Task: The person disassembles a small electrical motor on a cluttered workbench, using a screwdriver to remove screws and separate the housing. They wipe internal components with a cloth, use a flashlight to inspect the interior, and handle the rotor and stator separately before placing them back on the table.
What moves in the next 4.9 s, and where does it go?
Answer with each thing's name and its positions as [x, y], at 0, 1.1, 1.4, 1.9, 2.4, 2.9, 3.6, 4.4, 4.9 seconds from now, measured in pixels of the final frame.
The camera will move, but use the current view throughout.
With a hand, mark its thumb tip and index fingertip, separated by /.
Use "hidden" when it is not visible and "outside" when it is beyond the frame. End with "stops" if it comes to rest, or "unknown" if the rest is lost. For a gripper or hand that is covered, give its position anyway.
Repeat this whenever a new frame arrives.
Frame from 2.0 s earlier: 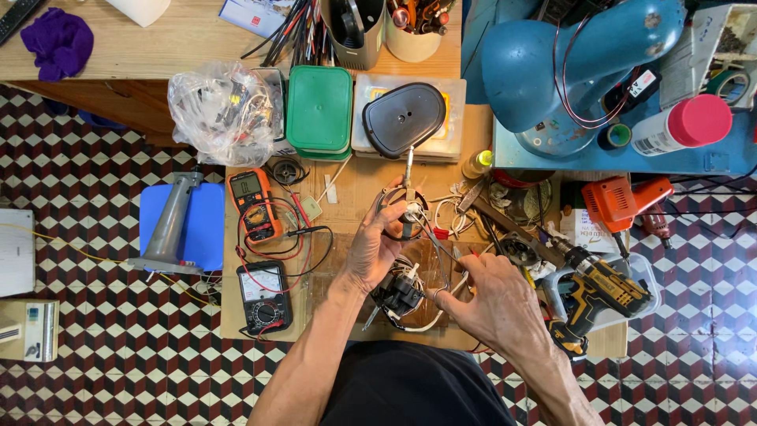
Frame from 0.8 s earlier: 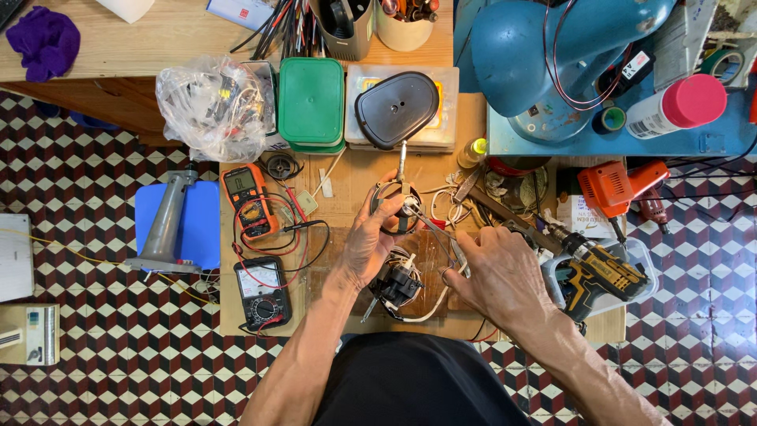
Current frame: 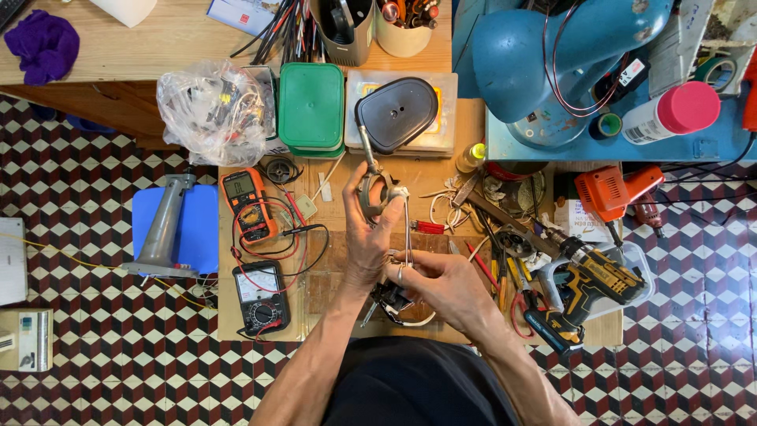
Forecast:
round metal motor end bracket with shaft: [376, 194] [371, 191] [374, 202] [381, 211] [387, 206] [388, 212] [400, 226] [399, 218] [392, 210]
steel forceps: [407, 237] [401, 230] [420, 241] [429, 235] [410, 259] [443, 238] [430, 241] [446, 233] [402, 242]
small white cloth wad: [399, 193] [393, 197] [397, 208] [392, 216] [396, 219] [432, 191] [410, 202] [430, 192] [393, 202]
left hand: [398, 203]/[370, 168] [374, 191]/[380, 177] [381, 198]/[383, 180] [379, 176]/[385, 174] [373, 176]/[383, 166] [361, 185]/[374, 180] [381, 189]/[394, 188] [371, 188]/[389, 182] [363, 184]/[381, 178]
right hand: [395, 267]/[396, 268] [411, 245]/[383, 257] [434, 237]/[407, 261] [449, 271]/[455, 235] [409, 287]/[402, 299] [428, 275]/[435, 258] [431, 274]/[447, 242] [440, 270]/[454, 240] [397, 274]/[411, 269]

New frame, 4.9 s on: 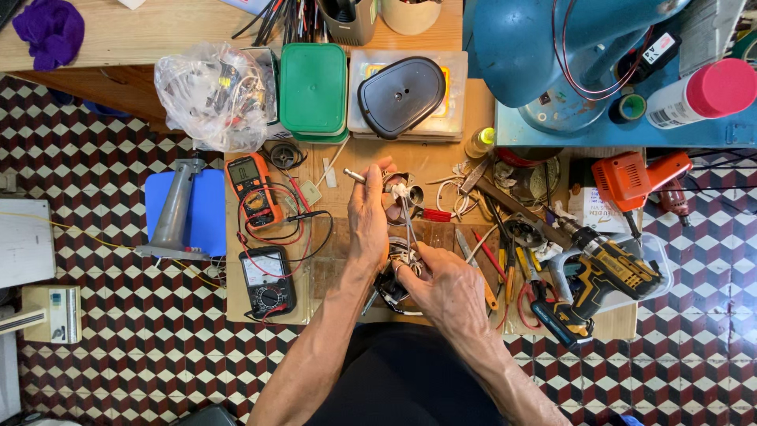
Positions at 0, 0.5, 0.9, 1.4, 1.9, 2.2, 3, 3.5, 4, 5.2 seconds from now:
steel forceps: [409, 232] [419, 235] [438, 229] [453, 234] [433, 250] [421, 246] [435, 245] [424, 248] [432, 228] [416, 237]
small white cloth wad: [401, 191] [402, 200] [427, 190] [444, 187] [414, 200] [401, 203] [409, 195] [400, 201] [412, 186] [397, 196]
left hand: [371, 172]/[390, 165] [365, 162]/[383, 153] [361, 166]/[380, 157] [373, 172]/[391, 172] [392, 175]/[410, 190] [382, 177]/[401, 191] [382, 173]/[406, 182] [380, 176]/[413, 182] [385, 174]/[424, 183] [374, 176]/[406, 175]
right hand: [403, 266]/[418, 260] [417, 275]/[434, 247] [431, 270]/[446, 249] [445, 264]/[440, 253] [428, 276]/[424, 264] [418, 277]/[420, 260] [432, 284]/[440, 260] [422, 276]/[416, 262] [433, 258]/[431, 251] [409, 272]/[419, 264]

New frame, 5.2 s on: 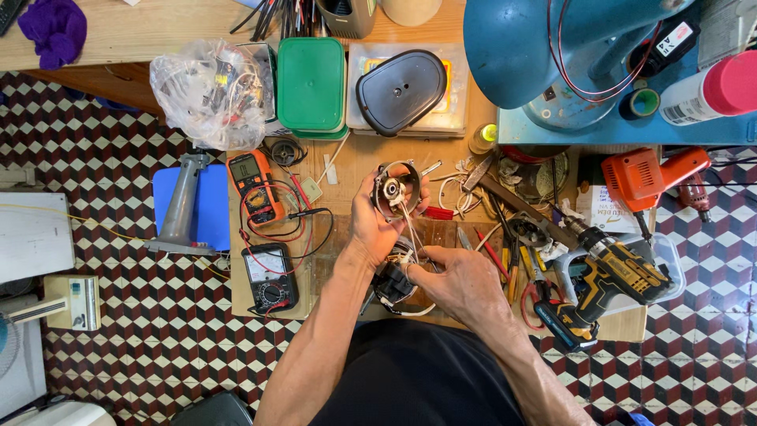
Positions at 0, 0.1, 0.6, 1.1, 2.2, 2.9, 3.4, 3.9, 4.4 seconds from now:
steel forceps: [413, 234] [410, 238] [399, 235] [415, 234] [434, 239] [443, 230] [437, 242] [403, 238] [451, 223]
small white cloth wad: [394, 193] [390, 196] [388, 190] [397, 195] [393, 201] [406, 204] [406, 203] [383, 199] [433, 179]
right hand: [405, 271]/[417, 261] [406, 275]/[413, 266] [396, 259]/[399, 276] [418, 257]/[419, 276] [431, 294]/[462, 246] [447, 270]/[469, 226] [439, 280]/[460, 260] [400, 264]/[405, 282] [446, 256]/[459, 246]

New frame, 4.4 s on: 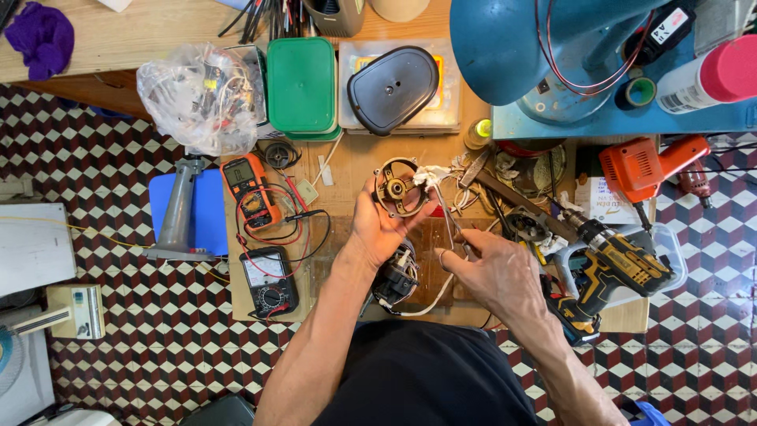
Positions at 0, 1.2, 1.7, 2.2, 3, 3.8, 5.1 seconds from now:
round metal motor end bracket with shaft: [399, 187] [395, 184] [395, 187] [394, 194] [347, 204] [338, 242] [354, 235]
steel forceps: [448, 221] [436, 235] [429, 230] [428, 230] [466, 224] [468, 184] [468, 184]
small white cloth wad: [429, 176] [412, 189] [393, 189] [400, 196] [353, 207] [344, 247] [338, 240]
left hand: [377, 175]/[410, 170] [369, 167]/[412, 167] [360, 163]/[407, 171] [388, 183]/[402, 178] [346, 202]/[353, 196] [336, 240]/[342, 226] [324, 222]/[353, 222]
right hand: [444, 255]/[457, 244] [439, 263]/[435, 266] [457, 230]/[424, 256] [461, 233]/[425, 259] [456, 262]/[489, 249] [468, 223]/[468, 227] [342, 252]/[344, 238]

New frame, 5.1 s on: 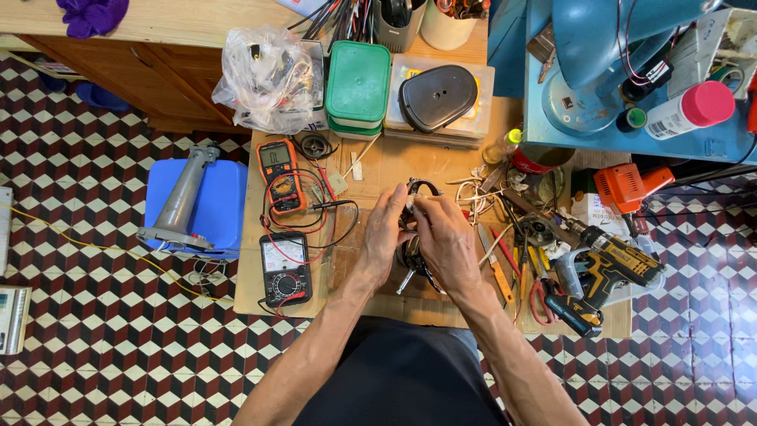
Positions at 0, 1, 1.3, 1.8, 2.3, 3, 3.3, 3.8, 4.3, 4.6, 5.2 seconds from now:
round metal motor end bracket with shaft: [418, 206] [400, 188] [404, 189] [431, 184] [465, 174] [473, 154] [483, 149] [500, 157] [465, 159] [445, 165] [413, 176]
small white cloth wad: [413, 202] [400, 172] [414, 178] [439, 180] [460, 182] [495, 226] [467, 237] [462, 240] [468, 242] [497, 232] [534, 237]
left hand: [396, 189]/[413, 198] [393, 181]/[393, 175] [401, 184]/[399, 171] [433, 191]/[426, 163] [458, 165]/[458, 157] [449, 134]/[471, 143] [457, 127]/[481, 133] [464, 128]/[496, 143] [437, 135]/[461, 143] [418, 144]/[442, 145] [388, 161]/[403, 165]
right hand: [415, 214]/[419, 201] [401, 207]/[406, 186] [410, 199]/[413, 190] [429, 194]/[428, 186] [467, 178]/[460, 181] [502, 227]/[498, 227] [472, 234]/[471, 236] [464, 236]/[464, 238] [471, 241]/[472, 241] [503, 226]/[504, 224] [540, 238]/[539, 235]

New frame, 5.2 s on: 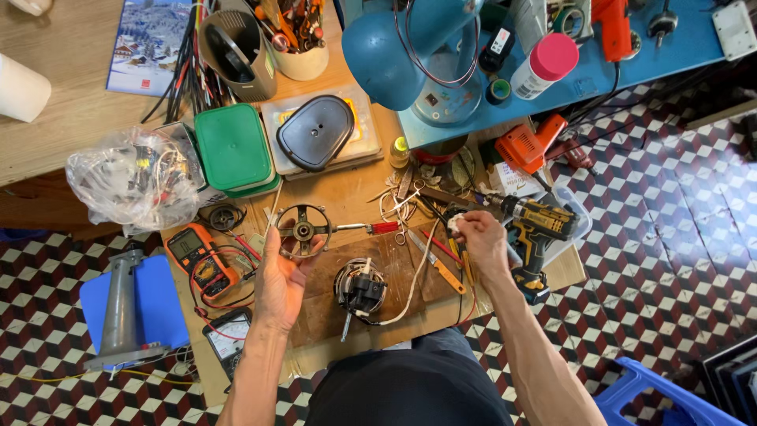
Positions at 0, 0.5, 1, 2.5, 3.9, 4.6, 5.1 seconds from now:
round metal motor end bracket with shaft: [303, 231] [336, 245] [369, 251] [360, 224] [364, 217] [360, 230] [346, 234]
black flashlight with white label: [497, 47] [497, 47] [472, 45] [404, 220] [402, 226] [401, 219] [425, 202]
left hand: [268, 231]/[291, 223] [300, 260]/[322, 243] [334, 259]/[360, 248] [323, 230]/[350, 216] [328, 227]/[351, 210] [322, 231]/[355, 218] [312, 234]/[339, 222]
right hand: [460, 223]/[460, 219] [467, 38]/[483, 31] [466, 42]/[495, 4] [412, 201]/[403, 207] [407, 205]/[396, 211] [407, 200]/[395, 207] [434, 187]/[427, 174]

